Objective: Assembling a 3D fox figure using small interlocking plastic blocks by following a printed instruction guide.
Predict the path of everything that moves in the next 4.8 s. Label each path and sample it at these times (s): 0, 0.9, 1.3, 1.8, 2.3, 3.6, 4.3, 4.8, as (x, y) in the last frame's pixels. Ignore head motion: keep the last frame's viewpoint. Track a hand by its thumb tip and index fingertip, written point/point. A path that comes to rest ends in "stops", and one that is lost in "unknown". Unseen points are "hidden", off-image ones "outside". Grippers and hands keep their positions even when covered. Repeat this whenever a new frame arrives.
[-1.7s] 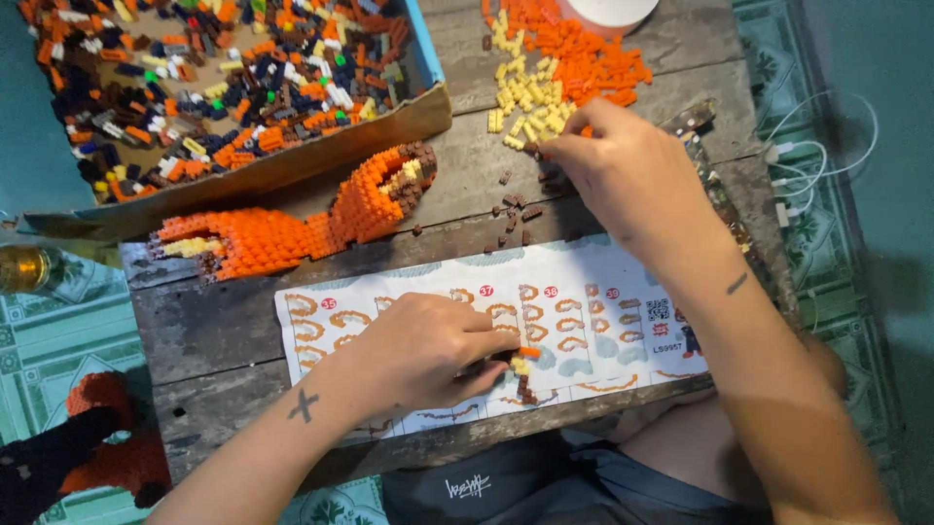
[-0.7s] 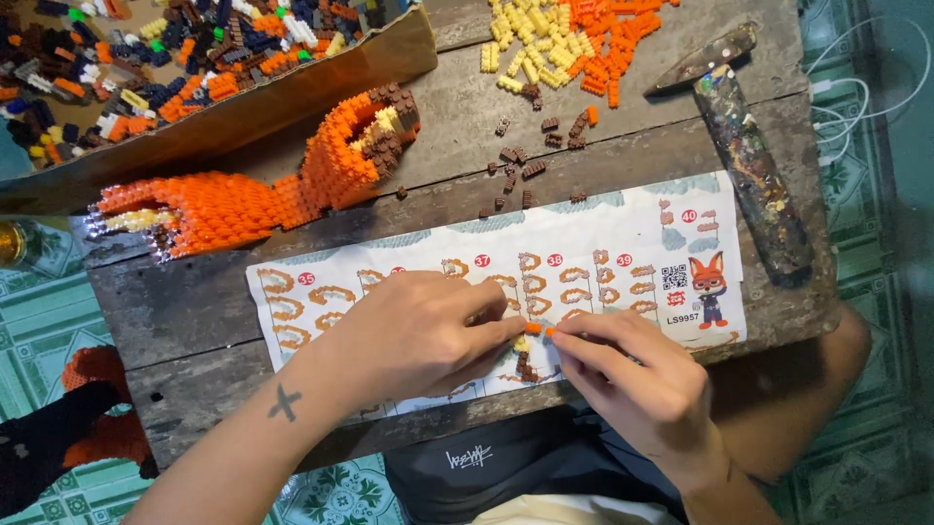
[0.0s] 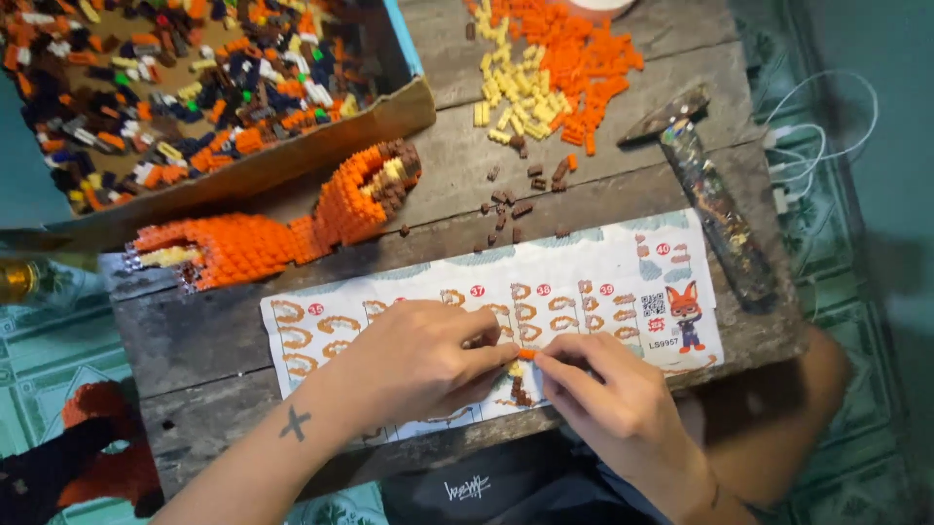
left hand: (504, 366)/(509, 354) (504, 365)/(510, 353) (506, 366)/(512, 361) (499, 367)/(517, 361) (496, 370)/(515, 360) (499, 361)/(490, 354) (500, 368)/(502, 354) (508, 382)/(510, 360)
right hand: (546, 369)/(545, 364) (541, 366)/(541, 359) (537, 371)/(545, 370) (599, 106)/(585, 56) (551, 68)/(537, 63) (599, 361)/(599, 348) (585, 371)/(585, 359) (574, 374)/(575, 370)

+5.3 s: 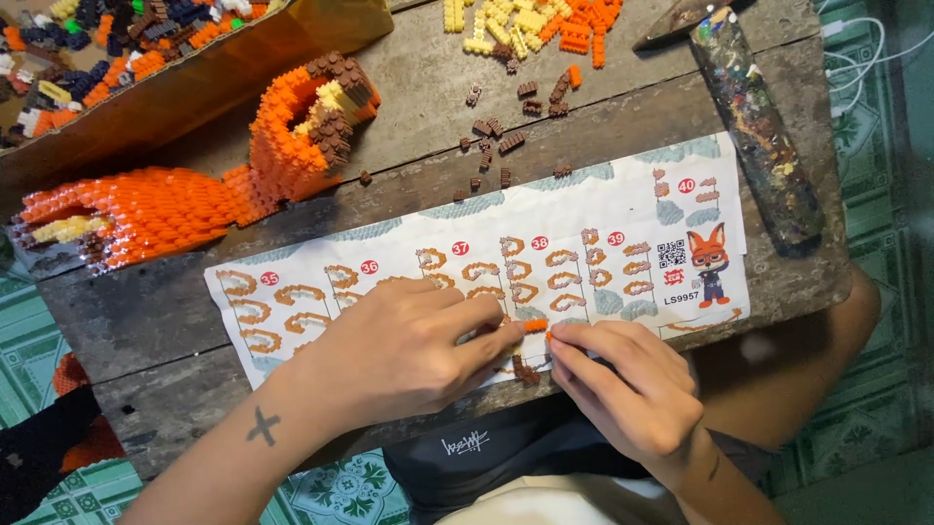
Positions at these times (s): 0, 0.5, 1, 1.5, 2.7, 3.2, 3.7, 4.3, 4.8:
small orange, brown and yellow block assembly: (522, 344) (522, 344) (524, 342) (523, 340) (516, 346) (518, 338) (515, 337) (504, 336) (504, 336)
small orange brick: (550, 330) (542, 325) (542, 318) (541, 318) (543, 327) (533, 323) (530, 323) hidden hidden
short orange brick strip: hidden hidden hidden hidden hidden hidden hidden (511, 268) (554, 265)
left hand: (509, 346)/(513, 328) (508, 345)/(513, 326) (513, 345)/(513, 324) (512, 348)/(520, 323) (507, 349)/(523, 319) (504, 345)/(513, 323) (496, 337)/(515, 317) (499, 301)/(500, 249) (500, 282)/(497, 266)
right hand: (553, 352)/(554, 343) (549, 350)/(549, 338) (550, 340)/(549, 330) (550, 343)/(549, 329) (564, 336)/(557, 318) (575, 41)/(582, 30) (575, 49)/(599, 53) (512, 286)/(522, 268) (567, 276)/(562, 258)

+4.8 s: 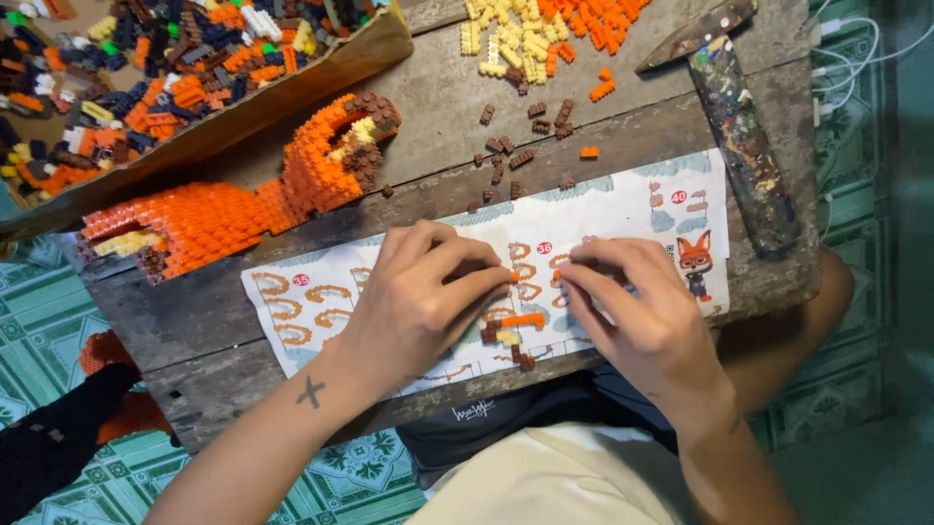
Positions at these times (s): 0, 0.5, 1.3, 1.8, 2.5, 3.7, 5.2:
short orange brick strip: (558, 274) (525, 274) (515, 276) (585, 281) (565, 318) (543, 336) (550, 334)
left hand: (510, 290)/(507, 275) (509, 284)/(505, 272) (507, 281)/(504, 274) (533, 367)/(518, 335) (522, 346)/(519, 322) (519, 346)/(516, 320) (524, 301)/(531, 277)
right hand: (569, 284)/(565, 268) (541, 295)/(538, 279) (530, 288)/(532, 281) (598, 328)/(584, 291) (566, 338)/(568, 315) (545, 347)/(550, 328) (604, 99)/(605, 82)

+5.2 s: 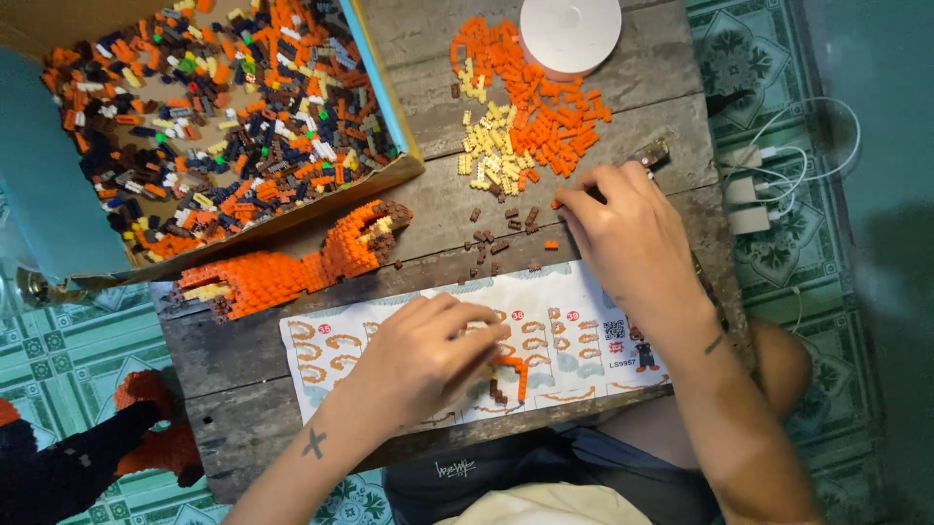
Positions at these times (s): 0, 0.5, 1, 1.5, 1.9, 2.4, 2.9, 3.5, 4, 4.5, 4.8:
small orange, brown and yellow block assembly: (505, 375) (505, 375) (505, 375) (505, 375) (505, 375) (505, 375) (505, 375) (505, 375) (502, 371) (484, 376) (490, 374)
short orange brick strip: (522, 388) (522, 388) (522, 388) (522, 388) (522, 388) (522, 388) (522, 388) (522, 388) (519, 384) (502, 386) (508, 384)
left hand: (499, 353)/(504, 334) (525, 217)/(534, 205) (500, 247)/(511, 231) (429, 374)/(440, 356) (476, 401)/(480, 388) (515, 424)/(513, 416) (509, 426)/(508, 421) (516, 437)/(517, 431) (497, 395)/(496, 377) (482, 401)/(478, 380) (489, 399)/(483, 378)
right hand: (563, 205)/(563, 193) (561, 198)/(557, 194) (530, 199)/(526, 195) (539, 225)/(519, 208) (547, 383)/(544, 375) (536, 417)/(536, 402) (527, 418)/(526, 406) (531, 429)/(533, 419) (561, 383)/(558, 372) stops

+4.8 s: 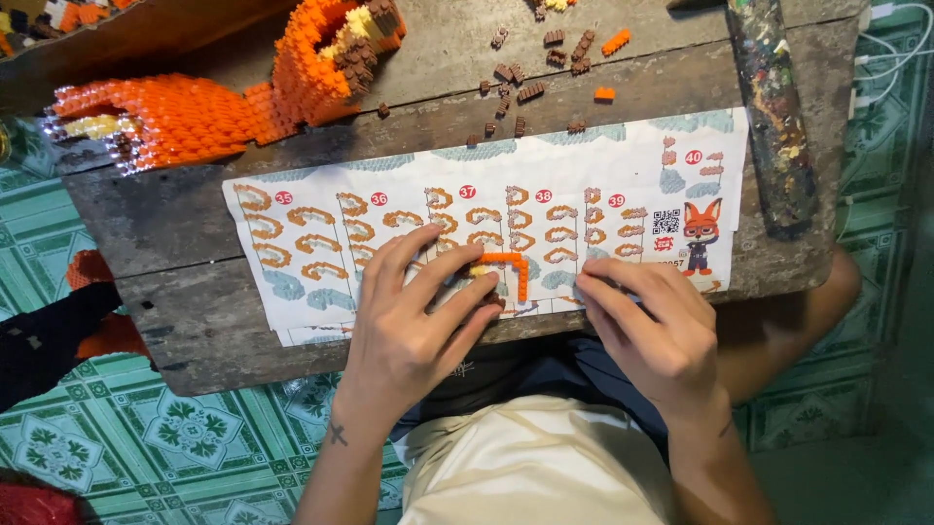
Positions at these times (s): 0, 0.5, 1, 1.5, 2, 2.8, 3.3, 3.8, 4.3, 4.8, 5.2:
small orange, brown and yellow block assembly: (501, 273) (513, 263) (514, 263) (515, 265) (515, 265) (523, 280) (507, 271) (508, 271) (506, 269) (516, 276) (536, 272)
small orange brick piece: hidden hidden hidden hidden hidden (521, 310) (531, 304) (532, 298) (531, 298) (528, 306) (556, 302)
left hand: (498, 302)/(492, 277) (508, 297)/(503, 269) (507, 295)/(502, 266) (505, 296)/(500, 266) (501, 295)/(499, 267) (502, 300)/(506, 266) (520, 315)/(522, 306) (521, 315)/(520, 308) (525, 319)/(522, 304) (519, 317)/(519, 293) (408, 194)/(381, 122)
right hand: (586, 287)/(580, 279) (532, 307)/(530, 299) (527, 299)/(524, 296) (525, 303)/(520, 300) (526, 300)/(523, 305) (543, 310)/(543, 291) (535, 305)/(535, 285) (543, 298)/(539, 279) (540, 296)/(537, 279) (530, 306)/(537, 266) (558, 310)/(558, 275)

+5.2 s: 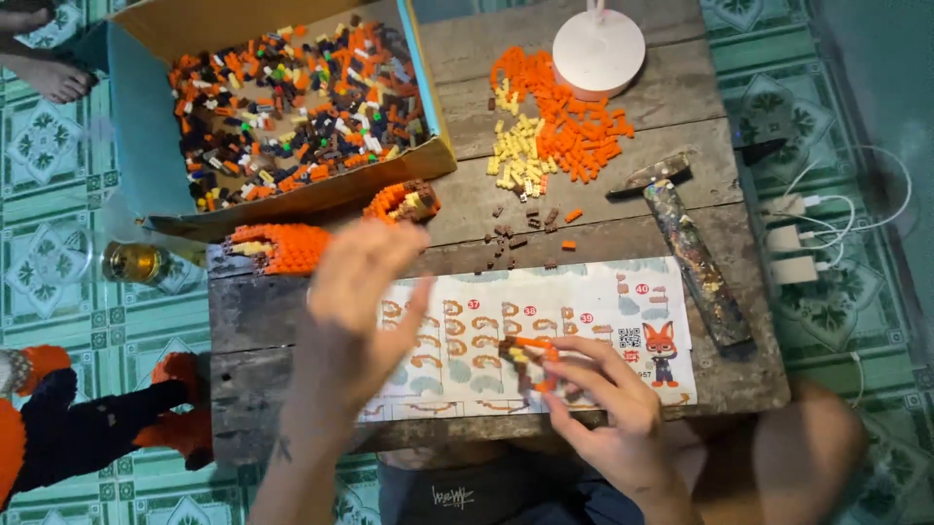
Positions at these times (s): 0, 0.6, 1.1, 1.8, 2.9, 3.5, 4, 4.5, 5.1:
small orange, brown and yellow block assembly: (530, 363) (535, 360) (550, 355) (584, 363) (592, 362) (582, 376) (477, 277) (474, 277) (486, 278)
large orange block fox ears section: (311, 245) (338, 250) (341, 249) (470, 256) (563, 299) (560, 298) (597, 295) (592, 296) (557, 300)
small orange brick piece: (544, 386) (549, 387) (565, 384) (597, 387) hidden hidden hidden hidden hidden
left hand: (433, 284)/(421, 236) (299, 275)/(252, 218) (302, 282)/(265, 229) (403, 286)/(377, 219) (494, 296)/(509, 252) (468, 279)/(473, 248) (462, 276)/(471, 253) (470, 287)/(471, 255) (470, 284)/(473, 256)
right hand: (547, 396)/(544, 362) (552, 394)/(554, 368) (563, 392)/(570, 365) (597, 390)/(604, 373) (584, 395)/(563, 354) (580, 406)/(553, 359) (486, 312)/(474, 279) (487, 310)/(469, 279) (741, 303)/(751, 245)

